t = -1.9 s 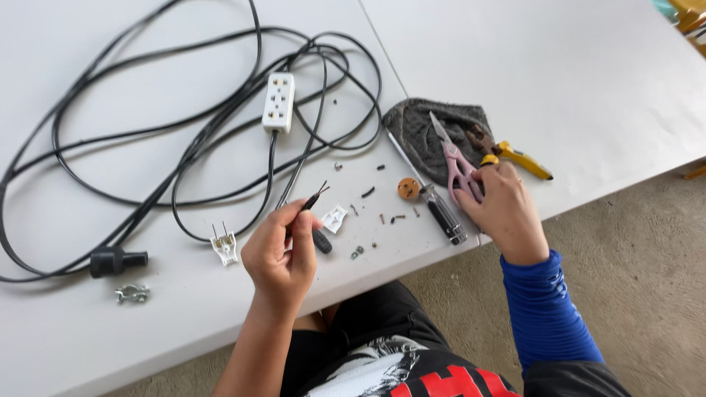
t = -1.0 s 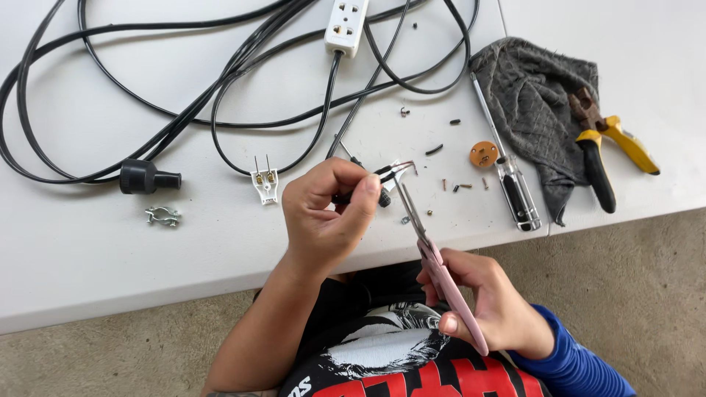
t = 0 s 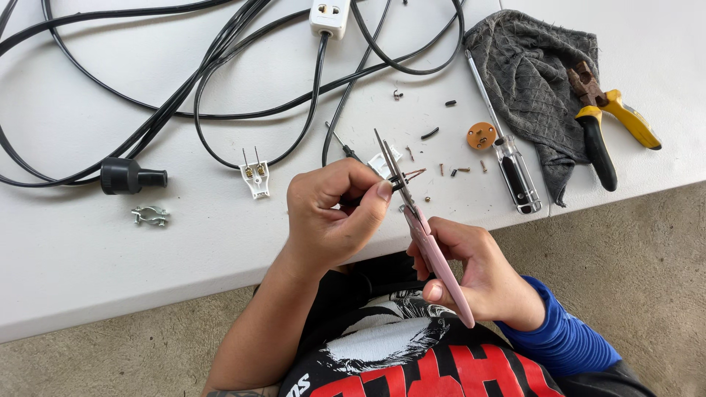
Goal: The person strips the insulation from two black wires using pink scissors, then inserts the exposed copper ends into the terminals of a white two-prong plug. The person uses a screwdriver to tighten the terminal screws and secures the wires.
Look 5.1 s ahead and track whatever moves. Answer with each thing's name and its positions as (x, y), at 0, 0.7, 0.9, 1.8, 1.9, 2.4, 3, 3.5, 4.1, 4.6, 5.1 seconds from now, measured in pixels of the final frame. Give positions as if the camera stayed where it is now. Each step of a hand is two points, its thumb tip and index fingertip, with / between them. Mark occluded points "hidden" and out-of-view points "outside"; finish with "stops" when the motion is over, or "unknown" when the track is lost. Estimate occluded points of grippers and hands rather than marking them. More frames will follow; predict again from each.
pink scissors: (424, 234) (430, 231) (429, 233) (432, 232) (432, 232) (433, 229) (432, 228) (431, 226) (428, 227) (426, 227) (436, 212)
black cord with stripped ends: (395, 181) (386, 191) (387, 188) (393, 194) (398, 194) (396, 189) (396, 190) (396, 192) (393, 192) (391, 189) (378, 172)
left hand: (386, 186)/(379, 202) (388, 197)/(366, 198) (397, 188)/(365, 196) (402, 198)/(396, 184) (407, 192)/(398, 186) (403, 188)/(395, 182) (401, 188)/(393, 185) (402, 192)/(393, 186) (400, 192)/(391, 194) (395, 197)/(394, 202) (384, 178)/(387, 178)
right hand: (427, 296)/(416, 257) (441, 290)/(419, 259) (439, 292)/(423, 260) (433, 289)/(428, 260) (439, 288)/(429, 259) (444, 288)/(428, 255) (438, 286)/(424, 251) (436, 285)/(424, 251) (439, 288)/(419, 247) (438, 291)/(418, 248) (463, 277)/(418, 225)

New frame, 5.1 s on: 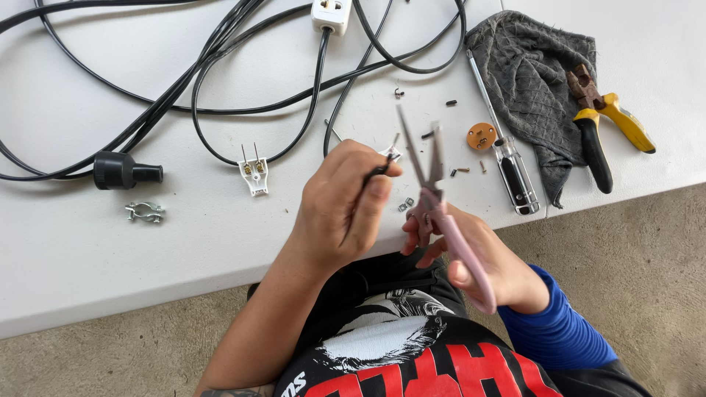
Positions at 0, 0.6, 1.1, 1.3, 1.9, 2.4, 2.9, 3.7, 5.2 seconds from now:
pink scissors: (437, 210) (451, 248) (447, 237) (441, 231) (430, 227) (430, 221) (429, 221) (425, 222) (422, 222)
black cord with stripped ends: (382, 169) (387, 154) (394, 162) (399, 165) (399, 164) (400, 164) (401, 170) (403, 176) (399, 180)
left hand: (387, 175)/(390, 174) (375, 161)/(376, 167) (382, 167)/(383, 173) (386, 172)/(384, 178) (389, 171)/(382, 179) (393, 170)/(391, 169) (394, 175)/(390, 181) (395, 178)/(391, 185) (389, 182)/(386, 186)
right hand: (465, 274)/(417, 223) (464, 308)/(455, 277) (456, 292)/(453, 273) (446, 283)/(448, 269) (434, 278)/(434, 266) (433, 274)/(434, 258) (435, 276)/(425, 254) (428, 275)/(423, 253) (427, 281)/(417, 244)

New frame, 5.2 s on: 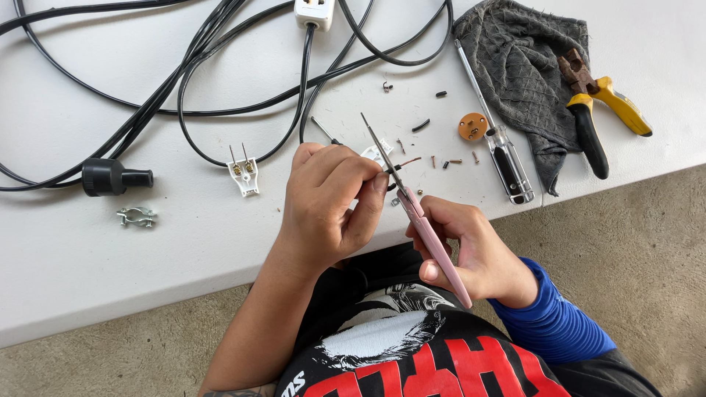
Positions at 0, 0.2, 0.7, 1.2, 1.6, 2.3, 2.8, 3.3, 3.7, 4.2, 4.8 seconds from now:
pink scissors: (416, 214) (415, 214) (414, 215) (409, 214) (412, 210) (408, 215) (470, 217) (536, 87) stops
black cord with stripped ends: (390, 172) (391, 172) (390, 172) (384, 168) (380, 163) (382, 167) (370, 151) (394, 173) (394, 179) (404, 175) (399, 183)
left hand: (381, 175)/(378, 179) (377, 174)/(376, 183) (378, 175)/(381, 179) (373, 171)/(375, 178) (376, 171)/(374, 171) (368, 168)/(373, 182) (370, 151)/(366, 157) (385, 174)/(387, 175) (389, 181)/(387, 185) (401, 181)/(397, 182) (391, 184)/(390, 190)
right hand: (423, 274)/(414, 236) (423, 275)/(416, 238) (428, 273)/(413, 244) (416, 272)/(411, 244) (426, 269)/(411, 240) (426, 273)/(411, 248) (475, 287)/(464, 230) (474, 159)/(487, 121) (422, 179)/(404, 164) (417, 184)/(415, 173) (422, 175)/(405, 166)

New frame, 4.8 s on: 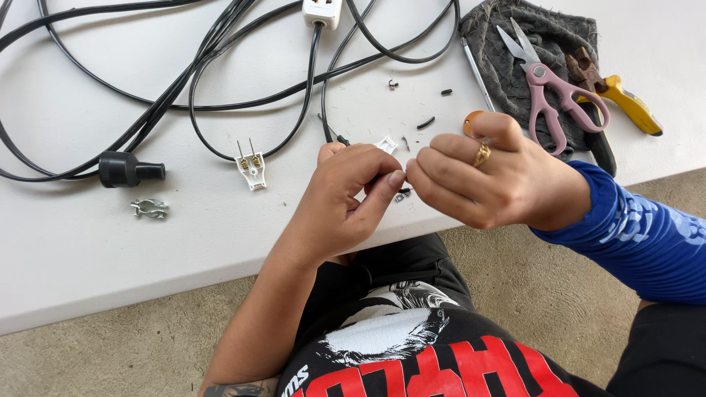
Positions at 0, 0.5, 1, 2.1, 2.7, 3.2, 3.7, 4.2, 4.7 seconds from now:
black cord with stripped ends: (405, 179) (417, 183) (412, 178) (407, 178) (388, 175) (395, 173) (404, 190) (391, 179) (405, 191)
left hand: (397, 180)/(396, 186) (412, 188)/(409, 188) (409, 184)/(403, 186) (402, 180)/(398, 181) (383, 169)/(377, 175) (398, 181)/(394, 177) (403, 196)/(401, 193) (401, 186)/(394, 188) (400, 197)/(403, 194)
right hand: (428, 171)/(411, 162) (429, 174)/(430, 198) (428, 186)/(419, 174) (441, 178)/(435, 159) (416, 201)/(429, 179) (426, 181)/(408, 166) (415, 182)/(419, 203) (426, 182)/(411, 171) (425, 180)/(447, 205)

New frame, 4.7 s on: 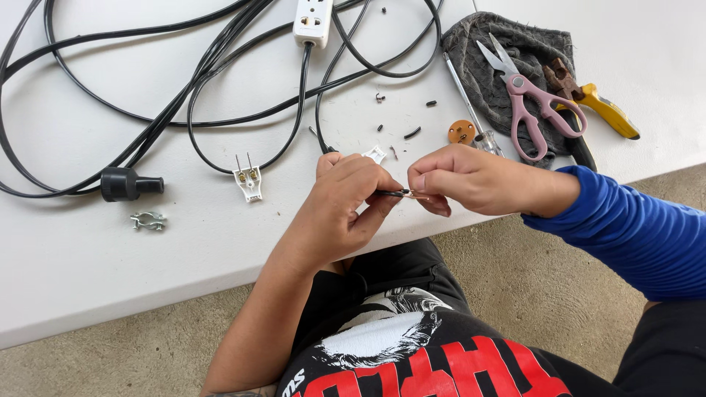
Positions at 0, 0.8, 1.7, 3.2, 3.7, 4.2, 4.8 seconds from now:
black cord with stripped ends: (395, 193) (377, 185) (313, 136) (321, 74) stops
white two-prong plug: (248, 183) (248, 183) (248, 183) (291, 127) (291, 131) (311, 137) (313, 121)
left hand: (391, 199)/(392, 196) (378, 187)/(375, 189) (255, 172)/(218, 126) (296, 161)/(267, 119) (302, 151)/(298, 127) (323, 159)/(308, 132) (321, 146)/(299, 111)
right hand: (414, 182)/(436, 206) (416, 190)/(405, 166) (331, 134)/(321, 126) (324, 155)/(323, 154) (324, 155)/(324, 159) (334, 149)/(322, 123) (332, 126)/(324, 109)

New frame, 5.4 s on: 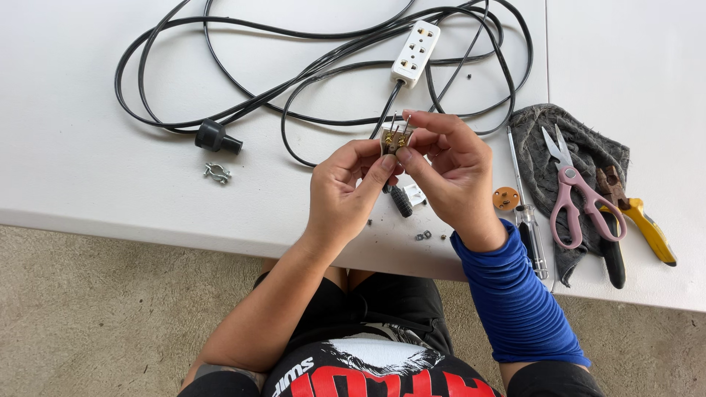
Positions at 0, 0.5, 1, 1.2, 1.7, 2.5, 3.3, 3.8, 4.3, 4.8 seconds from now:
white two-prong plug: (395, 141) (401, 138) (399, 139) (398, 138) (398, 140) (395, 144) (355, 124) (372, 128) (382, 128) (385, 132)
left hand: (392, 162)/(395, 146) (396, 163)/(396, 142) (392, 161)/(396, 147) (392, 159)/(395, 145) (395, 163)/(395, 147) (393, 164)/(393, 159) (363, 138)/(363, 136) (378, 143)/(378, 133) (388, 150)/(388, 147) (391, 151)/(392, 147)
right hand: (402, 153)/(407, 117) (408, 150)/(411, 115) (406, 152)/(407, 124) (406, 152)/(402, 121) (409, 151)/(403, 117) (401, 157)/(399, 120) (384, 153)/(392, 154) (390, 152)/(386, 151) (396, 153)/(387, 155) (401, 154)/(392, 157)

